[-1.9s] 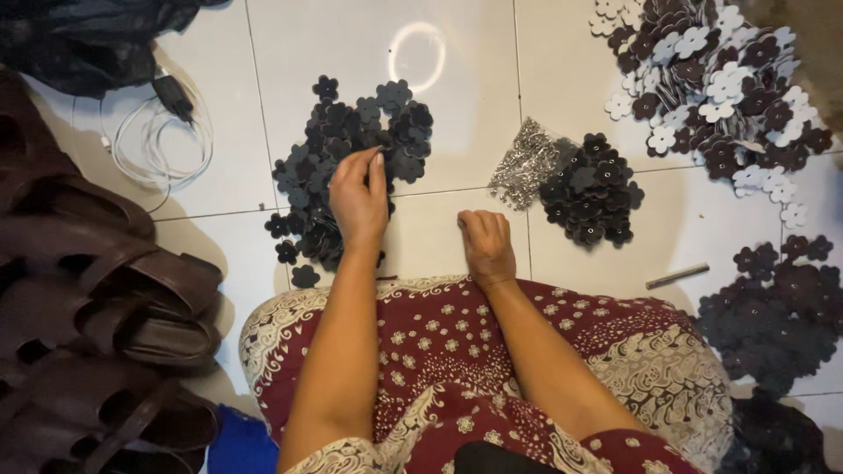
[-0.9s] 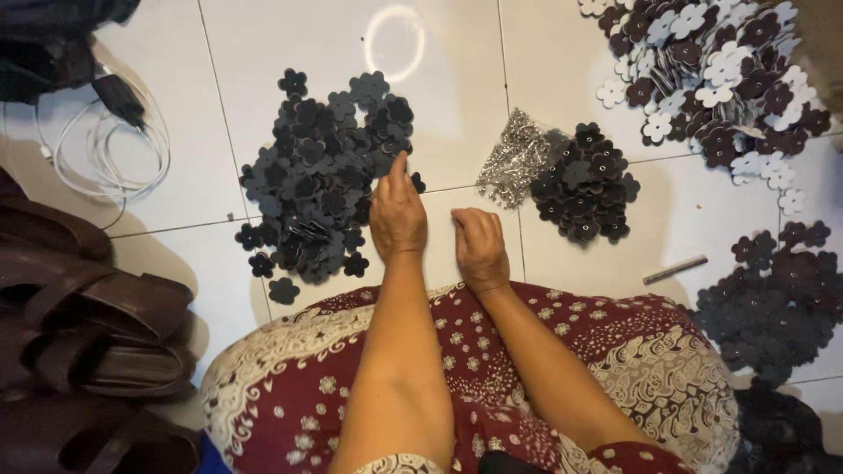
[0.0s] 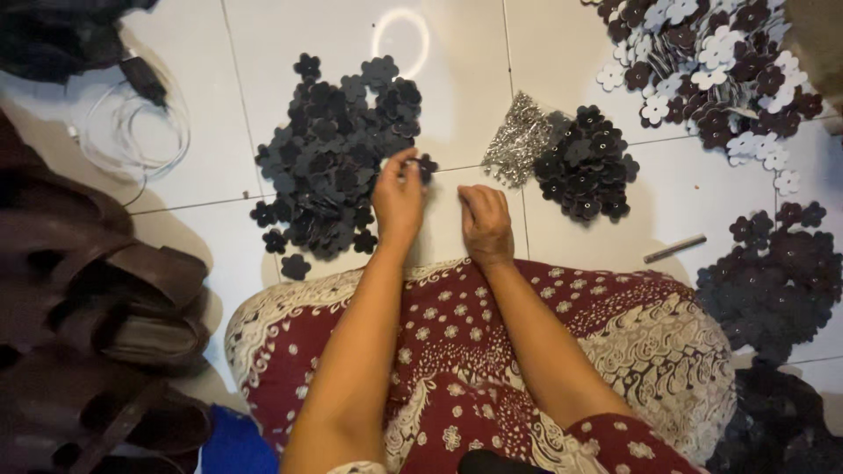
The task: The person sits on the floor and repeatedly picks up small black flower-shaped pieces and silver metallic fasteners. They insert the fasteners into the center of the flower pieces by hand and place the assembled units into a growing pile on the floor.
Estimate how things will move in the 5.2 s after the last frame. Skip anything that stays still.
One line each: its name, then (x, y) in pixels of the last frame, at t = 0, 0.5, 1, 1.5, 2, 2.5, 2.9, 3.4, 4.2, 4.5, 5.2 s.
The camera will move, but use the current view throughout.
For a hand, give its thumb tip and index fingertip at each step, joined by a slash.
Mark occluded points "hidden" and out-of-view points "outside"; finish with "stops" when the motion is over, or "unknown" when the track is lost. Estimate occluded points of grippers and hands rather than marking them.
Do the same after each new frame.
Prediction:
black flower piece: (424, 167) (463, 216) (488, 199) (501, 209) (501, 198) (497, 199) (494, 198) (493, 202) (477, 213) (466, 220) hidden
left hand: (412, 166)/(413, 152) (456, 222)/(447, 199) (480, 208)/(473, 182) (494, 216)/(488, 189) (494, 208)/(487, 179) (490, 207)/(484, 178) (489, 205)/(481, 177) (491, 213)/(487, 183) (474, 221)/(472, 181) (464, 228)/(463, 192) (448, 276)/(448, 275)
right hand: (462, 199)/(462, 189) (465, 214)/(463, 200) (522, 222)/(528, 215) (512, 214)/(514, 207) (510, 209)/(511, 201) (508, 206)/(505, 202) (501, 205)/(499, 200) (497, 204)/(507, 187) (482, 219)/(482, 197) (473, 226)/(471, 204) (513, 177)/(516, 168)

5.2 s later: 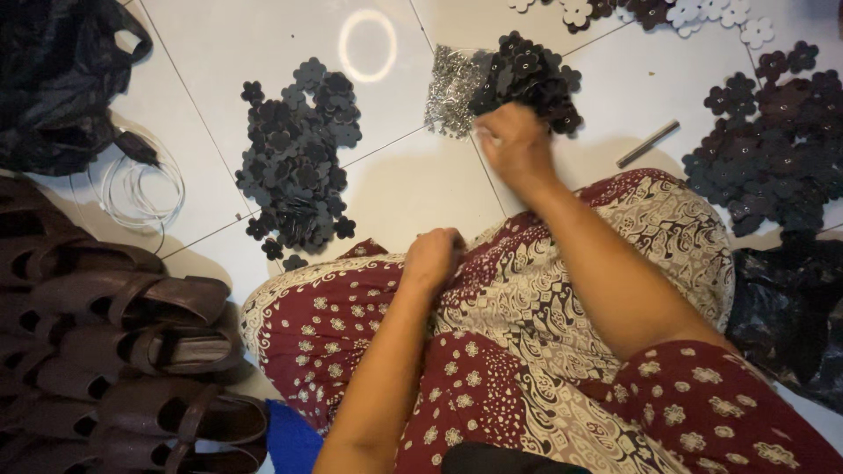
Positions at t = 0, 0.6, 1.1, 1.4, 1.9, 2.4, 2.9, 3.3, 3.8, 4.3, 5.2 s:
black flower piece: hidden hidden (317, 185) (315, 193) (411, 187) (420, 185) (426, 184) (427, 185) (431, 186) (428, 189) (525, 106)
left hand: (459, 250)/(460, 249) (389, 203)/(379, 193) (329, 188)/(309, 175) (327, 184)/(319, 187) (406, 192)/(389, 178) (418, 191)/(406, 175) (419, 186)/(413, 170) (419, 186)/(413, 171) (425, 188)/(415, 170) (426, 195)/(409, 169) (369, 204)/(345, 189)
right hand: (480, 134)/(479, 124) (469, 146)/(460, 128) (470, 148)/(466, 137) (471, 148)/(474, 143) (474, 146)/(477, 140) (434, 187)/(432, 179) (434, 189)/(430, 182) (436, 186)/(432, 182) (434, 186)/(438, 172) (438, 190)/(433, 175) (512, 106)/(513, 94)

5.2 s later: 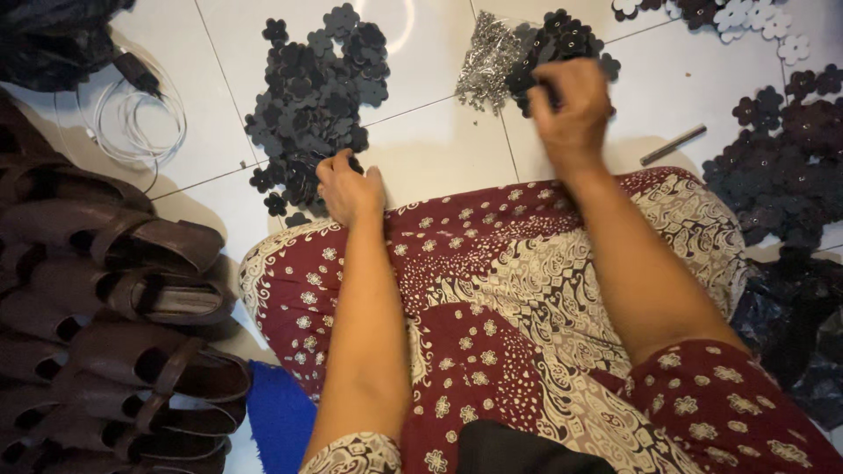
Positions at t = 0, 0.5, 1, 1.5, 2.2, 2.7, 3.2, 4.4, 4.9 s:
black flower piece: (354, 165) (370, 170) (383, 172) (387, 172) (394, 158) (411, 154) (424, 160) (449, 167) (447, 169)
left hand: (372, 175)/(348, 156) (376, 180)/(360, 159) (393, 181)/(383, 168) (393, 181)/(369, 155) (402, 165)/(378, 154) (406, 152)/(404, 142) (418, 159)/(421, 147) (445, 172)/(449, 158) (443, 172)/(446, 154)
right hand: (536, 91)/(540, 78) (480, 140)/(480, 127) (479, 140)/(480, 133) (489, 134)/(488, 128) (516, 154)/(512, 146) (516, 167)/(512, 159) (492, 164)/(490, 160) (454, 171)/(458, 159) (454, 173)/(454, 166)

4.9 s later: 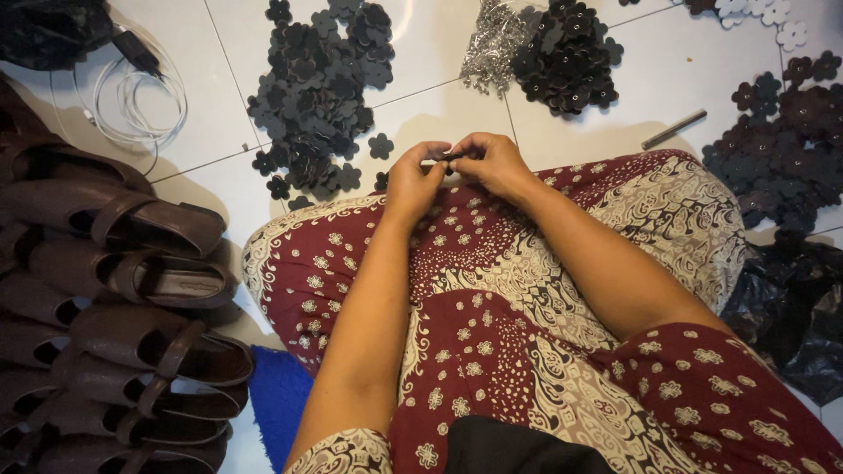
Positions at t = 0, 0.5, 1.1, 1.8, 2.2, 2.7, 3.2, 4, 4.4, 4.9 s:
black flower piece: (382, 182) (382, 182) (382, 182) (395, 171) (403, 165) (413, 176) (425, 162) (439, 159) stops
left hand: (444, 163)/(447, 145) (436, 159)/(434, 134) (445, 171)/(443, 145) (390, 172)/(370, 144) (418, 170)/(398, 134) (418, 183)/(407, 163) (428, 163)/(419, 145) (436, 159)/(436, 140) (431, 156)/(432, 136) (441, 163)/(436, 136)
right hand: (455, 165)/(455, 158) (456, 162)/(451, 155) (455, 170)/(454, 164) (525, 93)/(520, 81) (489, 122)/(486, 86) (485, 125)/(483, 114) (465, 149)/(468, 145) (448, 155)/(445, 149) stops

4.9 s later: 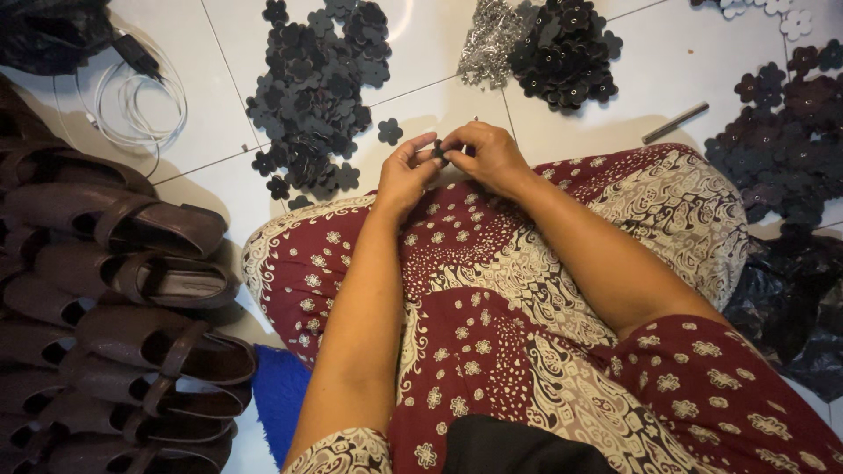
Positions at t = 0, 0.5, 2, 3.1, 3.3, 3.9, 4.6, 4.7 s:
left hand: (441, 161)/(435, 134) (433, 152)/(437, 141) (436, 153)/(424, 123) (443, 153)/(420, 134) (439, 156)/(420, 133) (436, 149)/(419, 128) (429, 142)/(412, 127) (446, 149)/(420, 130)
right hand: (450, 155)/(447, 147) (470, 134)/(467, 125) (457, 141)/(452, 138) (453, 148)/(449, 152) (458, 140)/(456, 145) (451, 151)/(450, 150) (455, 145)/(453, 144) (455, 145)/(452, 143)

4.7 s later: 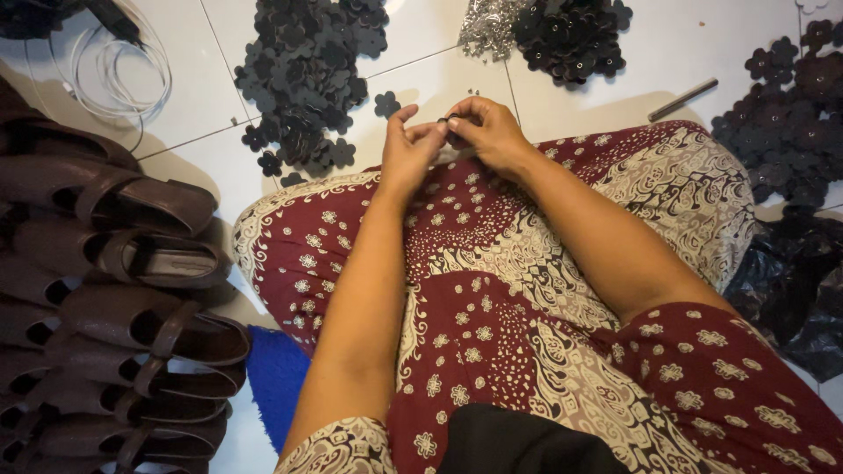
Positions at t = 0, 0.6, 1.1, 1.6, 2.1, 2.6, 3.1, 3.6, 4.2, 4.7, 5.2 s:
black flower piece: (445, 128) (425, 127) (433, 136) (427, 125) (433, 120) (435, 113) (438, 114) (442, 113) (448, 124) (440, 119) (442, 128)
left hand: (443, 125)/(415, 105) (418, 126)/(400, 107) (427, 125)/(411, 107) (414, 115)/(408, 98) (424, 125)/(412, 95) (425, 123)/(409, 89) (432, 119)/(414, 87) (435, 121)/(418, 88) (441, 130)/(426, 92) (433, 123)/(411, 93) (438, 135)/(414, 93)
right hand: (452, 121)/(449, 120) (486, 97)/(484, 88) (477, 101)/(479, 90) (452, 117)/(450, 113) (469, 99)/(465, 96) (462, 102)/(457, 98) (452, 117)/(447, 111) (451, 120)/(448, 112) (449, 122)/(457, 110) (454, 125)/(453, 102) (451, 134)/(451, 107)

